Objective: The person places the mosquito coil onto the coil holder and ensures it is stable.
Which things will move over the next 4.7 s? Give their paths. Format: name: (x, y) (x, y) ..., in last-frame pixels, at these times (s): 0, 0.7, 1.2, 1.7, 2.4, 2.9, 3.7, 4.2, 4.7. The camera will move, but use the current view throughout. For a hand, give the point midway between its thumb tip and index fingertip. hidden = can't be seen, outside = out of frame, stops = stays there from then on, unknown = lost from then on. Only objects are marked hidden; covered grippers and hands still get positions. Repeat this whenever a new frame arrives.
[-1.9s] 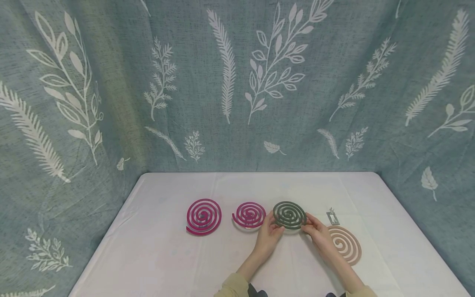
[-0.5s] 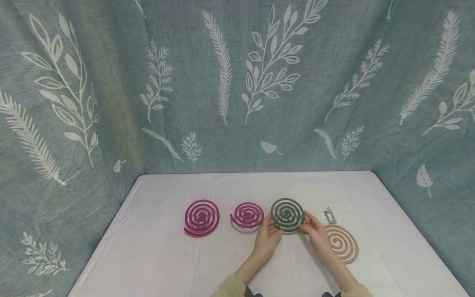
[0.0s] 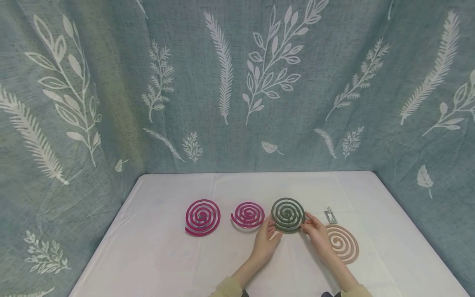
left hand: (266, 221) (264, 226) (268, 223) (282, 224) (301, 230) (309, 237) (313, 239) (312, 237) (310, 235)
right hand: (292, 216) (295, 216) (297, 217) (309, 219) (336, 225) (341, 231) (341, 233) stops

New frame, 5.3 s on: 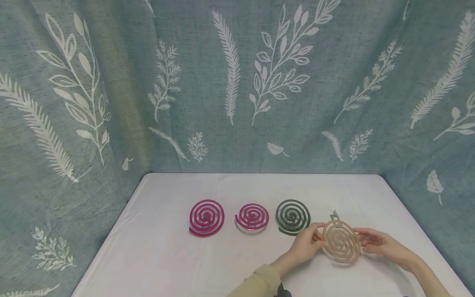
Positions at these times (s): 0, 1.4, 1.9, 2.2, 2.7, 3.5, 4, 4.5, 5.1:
tan mosquito coil: (342, 242) (341, 218) (339, 215) stops
left hand: (314, 231) (315, 218) (312, 217) stops
right hand: (343, 235) (347, 220) (343, 217) (343, 214) stops

